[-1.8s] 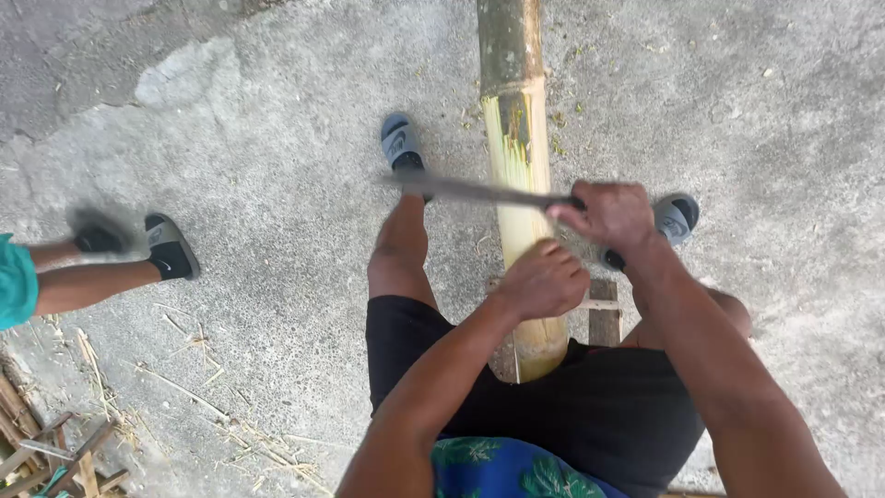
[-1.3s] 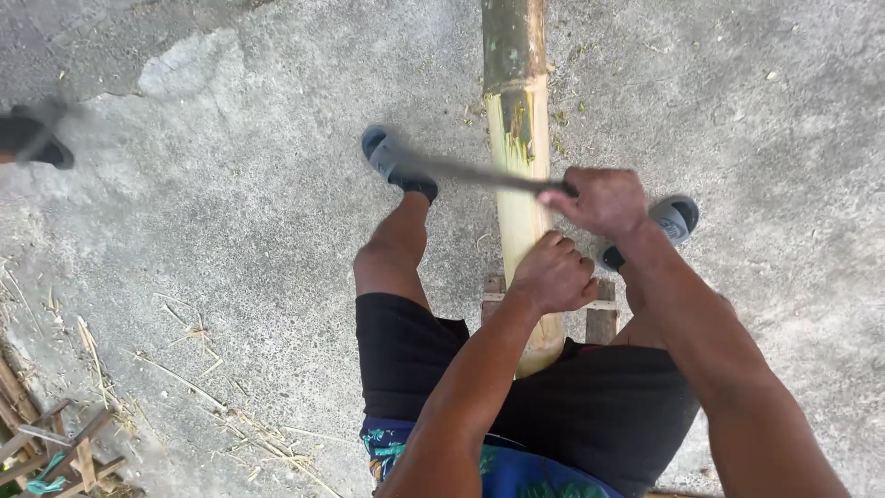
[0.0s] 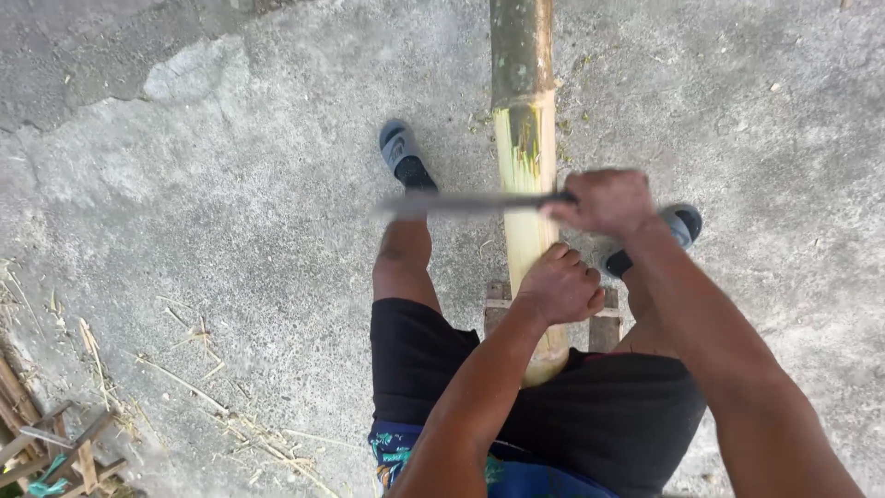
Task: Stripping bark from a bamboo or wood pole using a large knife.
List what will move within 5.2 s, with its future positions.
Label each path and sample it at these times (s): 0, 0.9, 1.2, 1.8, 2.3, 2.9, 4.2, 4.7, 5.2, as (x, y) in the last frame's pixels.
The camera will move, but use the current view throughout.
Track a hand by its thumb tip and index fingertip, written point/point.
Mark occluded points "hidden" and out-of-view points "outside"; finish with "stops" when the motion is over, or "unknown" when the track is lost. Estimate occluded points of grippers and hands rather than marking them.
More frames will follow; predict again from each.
large knife with black handle: (505, 202) (532, 132) (501, 212) (502, 196) (510, 171) (518, 136) (533, 90) (540, 125) (561, 210)
left hand: (596, 289)/(572, 289) (599, 288)/(574, 286) (597, 287)/(575, 287) (598, 292)/(575, 291) (599, 289)/(576, 287) (519, 166)/(508, 124) (501, 98)/(466, 95) (517, 128)/(480, 122) (502, 206)/(488, 192)
right hand: (547, 192)/(586, 192) (566, 181)/(597, 190) (552, 204)/(584, 208) (554, 199)/(591, 200) (540, 193)/(576, 176) (569, 157)/(580, 156) (535, 96)/(578, 105) (548, 132)/(584, 149) (583, 225)/(587, 209)

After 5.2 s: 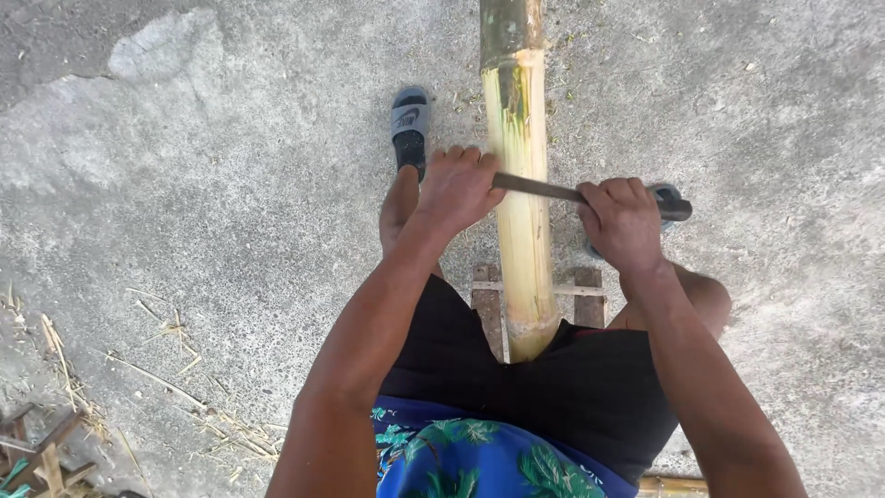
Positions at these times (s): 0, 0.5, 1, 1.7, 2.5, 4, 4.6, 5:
large knife with black handle: (556, 192) (530, 173) (530, 212) (539, 171) (535, 190) (542, 189) (538, 201) (537, 125)
left hand: (497, 189)/(484, 176) (450, 165)/(441, 158) (441, 199)/(434, 199) (452, 165)/(444, 161) (450, 180)/(441, 185) (447, 181)/(441, 187) (450, 189)/(441, 193) (450, 103)/(441, 107)
right hand: (578, 207)/(581, 190) (593, 161)/(614, 182) (587, 194)/(607, 209) (614, 160)/(626, 173) (583, 172)/(614, 189) (599, 161)/(627, 179) (609, 175)/(616, 191) (630, 116)/(641, 150)

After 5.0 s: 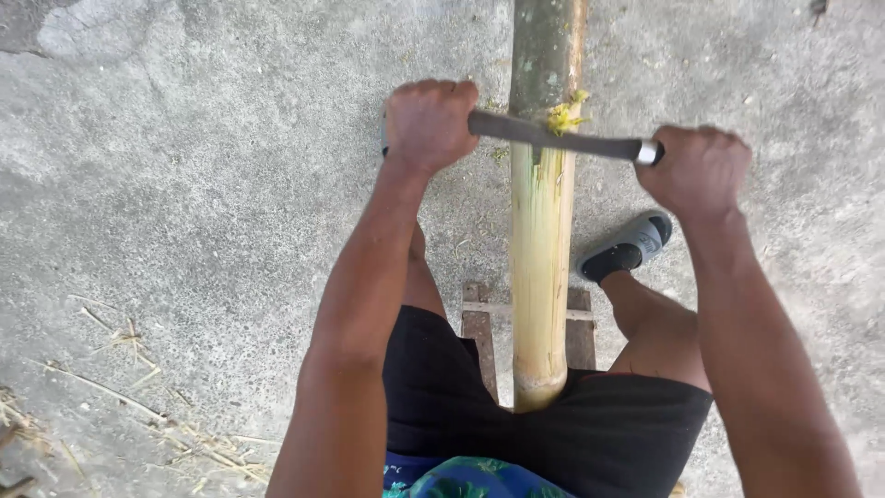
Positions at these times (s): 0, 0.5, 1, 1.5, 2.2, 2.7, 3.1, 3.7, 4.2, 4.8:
large knife with black handle: (564, 140) (582, 123) (579, 117) (581, 117) (577, 155) (591, 119) (576, 211) (579, 171) (596, 247) (565, 257)
left hand: (469, 112)/(459, 117) (469, 100)/(460, 103) (462, 91)/(450, 107) (464, 107)/(452, 122) (468, 131)/(457, 140) (466, 104)/(454, 111) (471, 195)/(461, 192) (465, 162)/(459, 162) (491, 228)/(481, 232) (462, 234)/(456, 240)
right hand: (664, 133)/(673, 171) (702, 110)/(705, 132) (695, 106)/(706, 134) (678, 104)/(700, 133) (673, 139)/(694, 170) (697, 99)/(706, 130) (654, 192)/(671, 212) (671, 146)/(700, 175) (693, 222)/(709, 251) (646, 240)/(655, 249)

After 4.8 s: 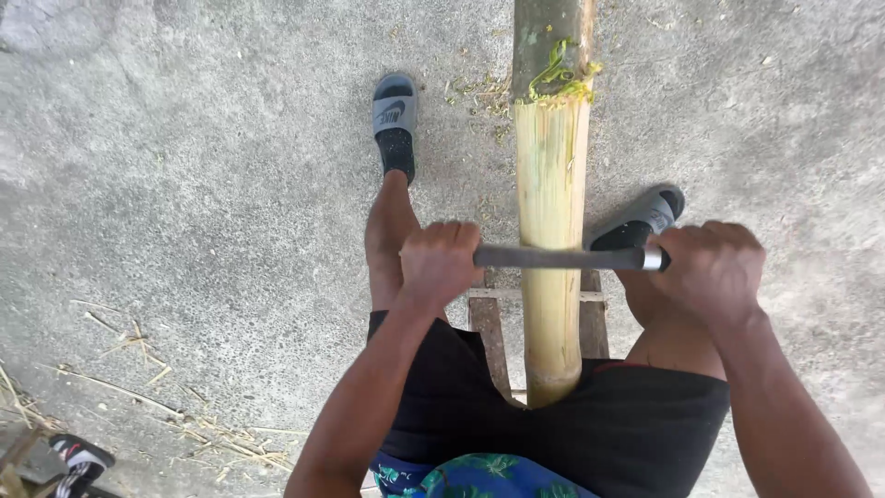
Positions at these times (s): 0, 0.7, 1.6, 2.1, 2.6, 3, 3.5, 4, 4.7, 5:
large knife with black handle: (575, 259) (565, 253) (548, 119) (544, 157) (553, 168) (554, 182) (543, 105) (566, 163) (563, 119) (568, 236)
left hand: (468, 237)/(462, 244) (479, 249)/(471, 247) (451, 111)/(450, 105) (453, 160)/(451, 156) (450, 174)/(444, 172) (452, 189)/(446, 184) (435, 95)/(432, 95) (475, 151)/(473, 148) (475, 90)/(479, 91) (488, 223)/(483, 223)
right hand: (660, 238)/(669, 248) (621, 231)/(632, 235) (617, 108)/(629, 130) (601, 144)/(610, 152) (617, 142)/(627, 158) (619, 154)/(627, 171) (618, 92)/(629, 120) (630, 152)/(639, 164) (609, 134)/(624, 140) (626, 226)/(629, 228)

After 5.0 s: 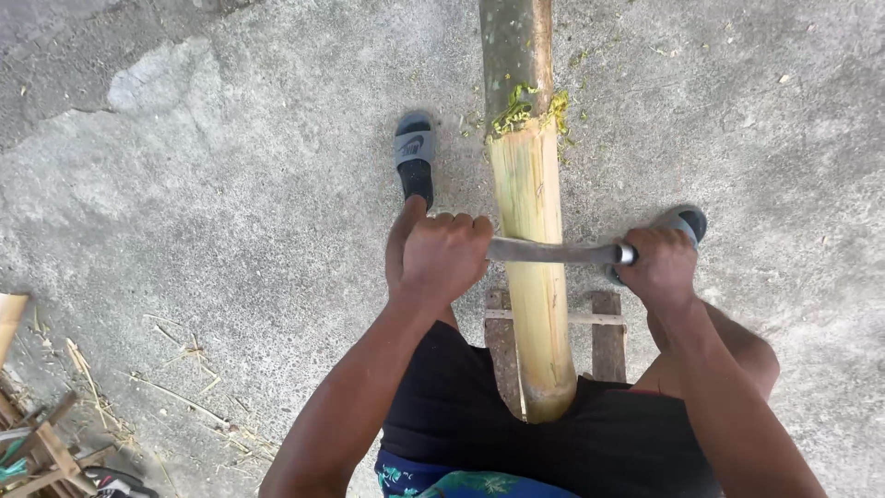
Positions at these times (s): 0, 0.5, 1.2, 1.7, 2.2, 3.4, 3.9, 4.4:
large knife with black handle: (556, 253) (559, 177) (555, 160) (546, 120) (551, 138) (568, 191) (565, 164) (579, 278)
left hand: (472, 242)/(467, 242) (467, 173)/(464, 171) (481, 163)/(476, 159) (503, 129)/(467, 120) (507, 150)/(470, 144) (515, 204)/(483, 195) (513, 176)/(478, 161) (524, 288)/(496, 277)
right hand: (620, 243)/(624, 245) (619, 167)/(642, 172) (590, 169)/(615, 139) (558, 129)/(582, 131) (561, 143)/(588, 148) (587, 192)/(608, 206) (578, 162)/(606, 175) (593, 283)/(614, 282)

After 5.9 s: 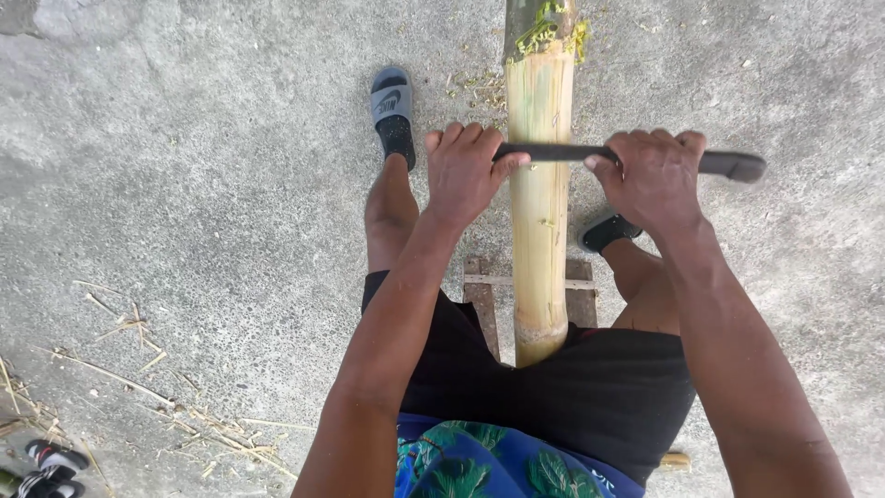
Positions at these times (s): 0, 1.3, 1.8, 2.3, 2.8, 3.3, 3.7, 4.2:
large knife with black handle: (589, 154) (593, 267) (592, 210) (590, 200) (593, 263) (593, 274) (611, 106) (607, 131)
left hand: (531, 160)/(497, 149) (541, 275)/(511, 265) (523, 210)/(497, 199) (525, 208)/(499, 197) (527, 268)/(502, 256) (527, 280)/(495, 273) (527, 126)/(503, 115) (510, 122)/(491, 128)
right hand: (589, 159)/(611, 166) (593, 272)/(610, 270) (583, 215)/(613, 224) (586, 207)/(618, 215) (584, 270)/(620, 281) (586, 279)/(616, 289) (618, 119)/(645, 139) (618, 137)/(649, 138)

